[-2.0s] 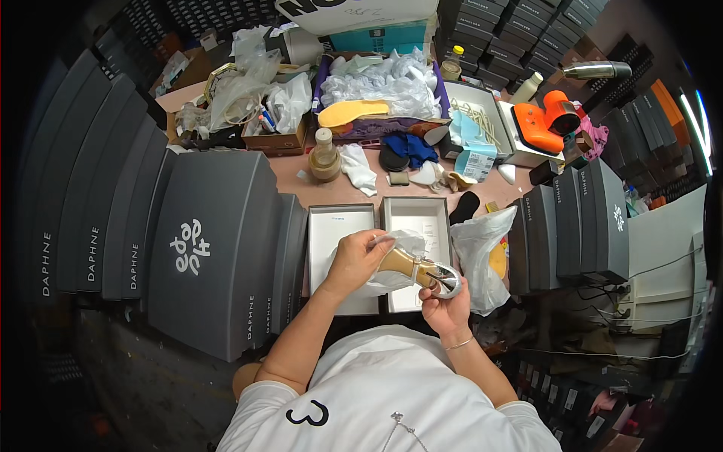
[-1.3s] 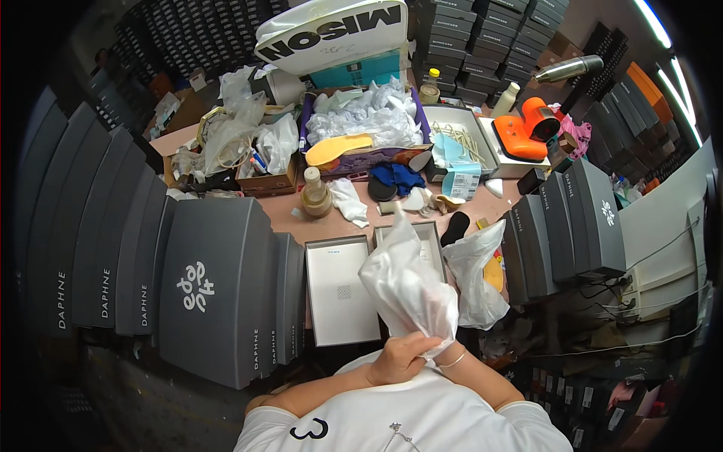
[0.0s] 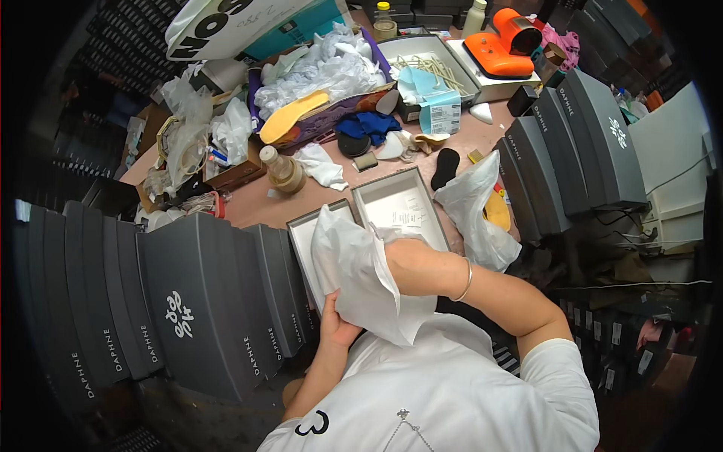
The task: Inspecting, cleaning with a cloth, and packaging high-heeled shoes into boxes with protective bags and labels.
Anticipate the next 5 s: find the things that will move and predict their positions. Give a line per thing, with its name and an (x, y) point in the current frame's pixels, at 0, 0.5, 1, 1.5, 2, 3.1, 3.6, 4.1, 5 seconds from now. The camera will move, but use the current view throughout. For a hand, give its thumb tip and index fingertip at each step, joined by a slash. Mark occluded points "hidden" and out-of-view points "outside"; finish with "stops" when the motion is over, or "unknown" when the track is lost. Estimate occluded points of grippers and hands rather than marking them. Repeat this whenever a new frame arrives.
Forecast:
white protective shoe bag: (361, 275) (361, 266) (316, 255) (500, 235) (413, 245) (499, 217) stops
white protective shoe bag: (478, 212) (478, 212) (478, 212) (478, 212) (478, 212) (473, 200) (482, 196) (470, 205) (444, 199)
left hand: (336, 289)/(353, 280) (348, 289)/(363, 278) (325, 281)/(329, 270) (381, 263)/(387, 256) (406, 224)/(410, 222) (455, 220)/(460, 217) (456, 190)/(469, 181) (448, 195)/(457, 192) (432, 194)/(433, 188)
right hand: (385, 282)/(373, 271) (389, 226)/(367, 206) (407, 278)/(414, 263) (505, 253)/(498, 241) (389, 271)/(397, 261) (500, 232)/(513, 200) (521, 210)/(519, 201) (488, 198)/(477, 177) (458, 247)/(469, 199)

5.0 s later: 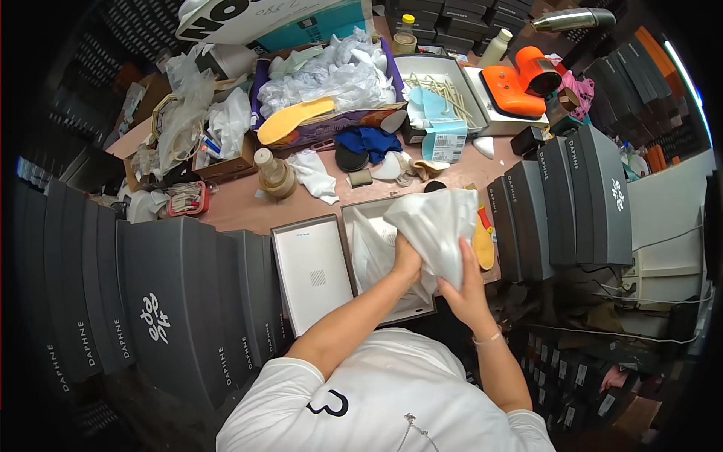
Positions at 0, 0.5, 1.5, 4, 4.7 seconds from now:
white protective shoe bag: (435, 232) (385, 249) hidden hidden hidden
gray shoebox base: (387, 260) (387, 260) (387, 278) hidden hidden
gray shoebox lid: (315, 275) (316, 273) (384, 267) hidden hidden
gray shoebox base: hidden hidden hidden (286, 289) (375, 273)
gray shoebox lid: hidden hidden hidden (266, 269) (370, 248)
left hand: (424, 225)/(425, 218) (356, 299)/(347, 295) (348, 267)/(356, 268) (269, 320)/(253, 309) (330, 292)/(318, 270)
right hand: (442, 284)/(462, 239) (398, 275)/(393, 255) (404, 296)/(424, 269) (365, 306)/(347, 279) (408, 260)/(406, 260)

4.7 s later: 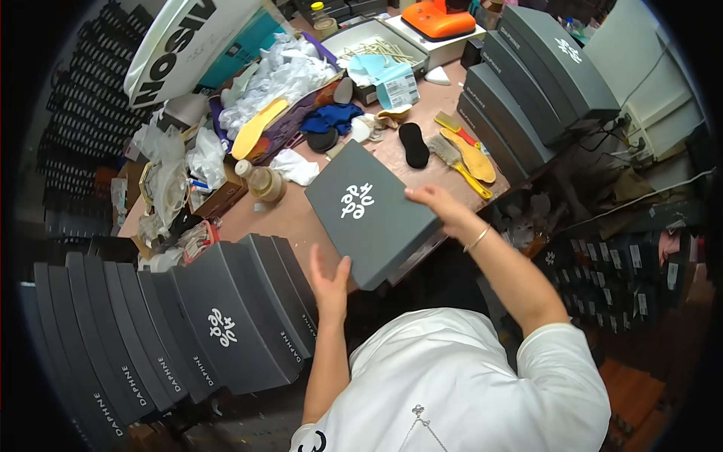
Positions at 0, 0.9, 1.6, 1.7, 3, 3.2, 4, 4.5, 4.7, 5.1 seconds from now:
gray shoebox lid: (367, 208) (308, 259) stops
pink glitter high-heeled shoe: hidden (351, 190) (293, 251) (294, 260) (361, 260) (319, 243) (323, 241) (332, 246) (326, 253) (312, 263)
pink glitter high-heeled shoe: hidden (361, 220) (361, 220) (361, 220) (364, 229) (365, 230) (374, 237) (385, 228) (386, 226) (391, 200)
left hand: (344, 260)/(328, 247) (364, 218)/(357, 209) (297, 241)/(325, 239) (282, 254)/(320, 251) (356, 250)/(383, 246) (321, 239)/(314, 233) (385, 245)/(390, 239) (333, 251)/(315, 248) (328, 252)/(324, 246) (330, 257)/(356, 271)
right hand: (400, 198)/(402, 202) (391, 194)/(389, 183) (350, 156)/(350, 146) (354, 170)/(354, 160) (357, 235)/(333, 201) (397, 244)/(387, 215) (370, 223)/(354, 180) (383, 234)/(384, 211) (394, 257)/(398, 231) (412, 232)/(402, 229)

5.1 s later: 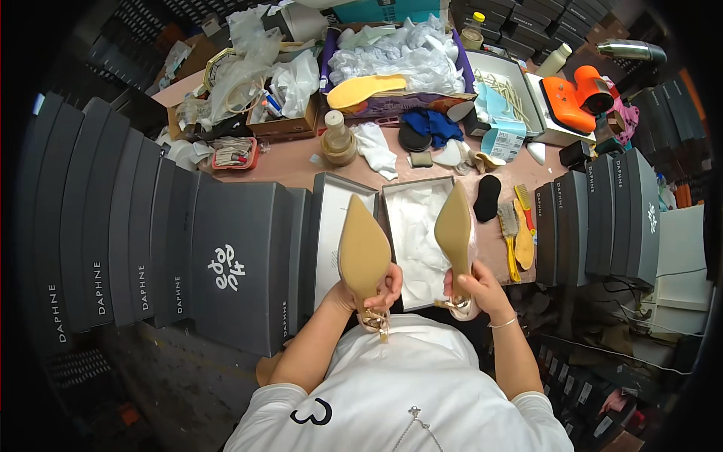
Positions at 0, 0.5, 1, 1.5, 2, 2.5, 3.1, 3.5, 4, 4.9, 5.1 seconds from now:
pink glitter high-heeled shoe: (365, 262) (390, 264) (421, 273) (420, 278) (392, 276) (367, 288) (375, 302) (375, 302) (366, 297) (370, 298) (376, 307)
pink glitter high-heeled shoe: (455, 243) (440, 251) (412, 241) stops
stained beige cleaning cloth: (483, 162) (483, 162) (483, 162) (483, 161) (406, 239) (367, 126) hidden hidden hidden (374, 282) (385, 253)
bottle of yellowish cleaner: (338, 141) (338, 141) (338, 141) (338, 141) (338, 141) (338, 141) (361, 121) (364, 118) (355, 126) (338, 141) (338, 141)
left hand: (379, 263)/(394, 288) (398, 269)/(410, 296) (416, 245)/(430, 244) (411, 250)/(432, 257) (382, 237)/(406, 236) (357, 252)/(386, 251) (364, 254)/(384, 248) (358, 254)/(378, 244) (351, 254)/(369, 248) (352, 264)/(382, 259) (360, 264)/(392, 267)
right hand: (456, 280)/(447, 271) (445, 289)/(425, 281) (432, 262)/(434, 227) (483, 164)/(487, 156) (407, 254)/(411, 223) (369, 131)/(358, 114) (387, 107)/(380, 89) (402, 97)/(403, 80) (406, 208)/(395, 195) (374, 293)/(379, 290) (383, 287)/(387, 282)

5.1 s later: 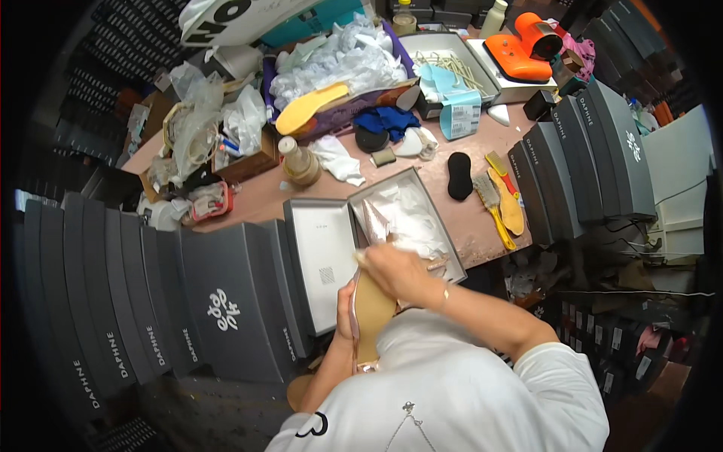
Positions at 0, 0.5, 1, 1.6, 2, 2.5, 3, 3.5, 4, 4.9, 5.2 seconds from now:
pink glitter high-heeled shoe: (368, 313) (363, 315) (367, 315) (367, 309) (370, 308) (396, 301) (381, 280) (362, 259) (344, 226) stops
pink glitter high-heeled shoe: (381, 229) (381, 229) (381, 229) (381, 229) (381, 229) (388, 227) (394, 226) (398, 224) (373, 285) (381, 317) (372, 312)
stained beige cleaning cloth: (363, 260) (371, 280) (354, 265) (363, 333) (385, 266) hidden hidden hidden (441, 276) (365, 290) (352, 290)
left hand: (345, 276)/(377, 270) (337, 287)/(378, 282) (341, 285)/(377, 272) (341, 285)/(376, 273) (349, 277)/(387, 272) (372, 271)/(393, 257) (357, 250)/(369, 232) (353, 223)/(336, 209) (336, 255)/(376, 240) (353, 288)/(376, 267) (345, 281)/(365, 259)
right hand: (369, 292)/(372, 287) (384, 314)/(379, 308) (361, 282)/(366, 277) (377, 320)/(376, 315) (394, 327)/(392, 326) (375, 260)/(381, 253) (382, 232)/(379, 216) (422, 253)/(425, 243) (423, 284)/(421, 264) (367, 329)/(373, 321) (358, 292)/(365, 284)

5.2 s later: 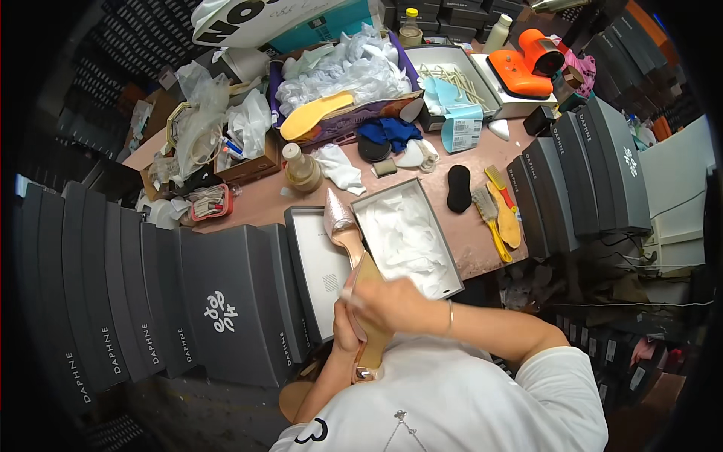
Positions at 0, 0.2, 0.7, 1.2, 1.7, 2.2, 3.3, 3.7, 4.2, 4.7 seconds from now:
pink glitter high-heeled shoe: (345, 232) (345, 232) (345, 232) (345, 232) (345, 232) (350, 241) (360, 262) (372, 242) (390, 243) (380, 257)
pink glitter high-heeled shoe: (371, 319) (368, 317) (368, 316) (370, 315) (383, 291) (401, 242) (415, 234) (406, 231) stops
stained beige cleaning cloth: (351, 296) (348, 292) (358, 287) (370, 301) (410, 199) (421, 160) stops
left hand: (344, 287)/(365, 266) (341, 284)/(360, 261) (341, 281)/(369, 273) (345, 281)/(377, 278) (357, 260)/(386, 254) (337, 240)/(328, 235) (349, 237)/(372, 232) (381, 236)/(392, 243) (409, 305)/(405, 300) (424, 277)/(424, 290)
right hand: (358, 298)/(365, 291) (353, 302)/(362, 293) (363, 309)/(376, 301) (383, 312)/(391, 305) (413, 206)/(421, 197) (417, 276)/(405, 278) (426, 259)/(421, 254) (392, 295)/(385, 279) (417, 280)/(404, 298) (433, 299)/(430, 294)

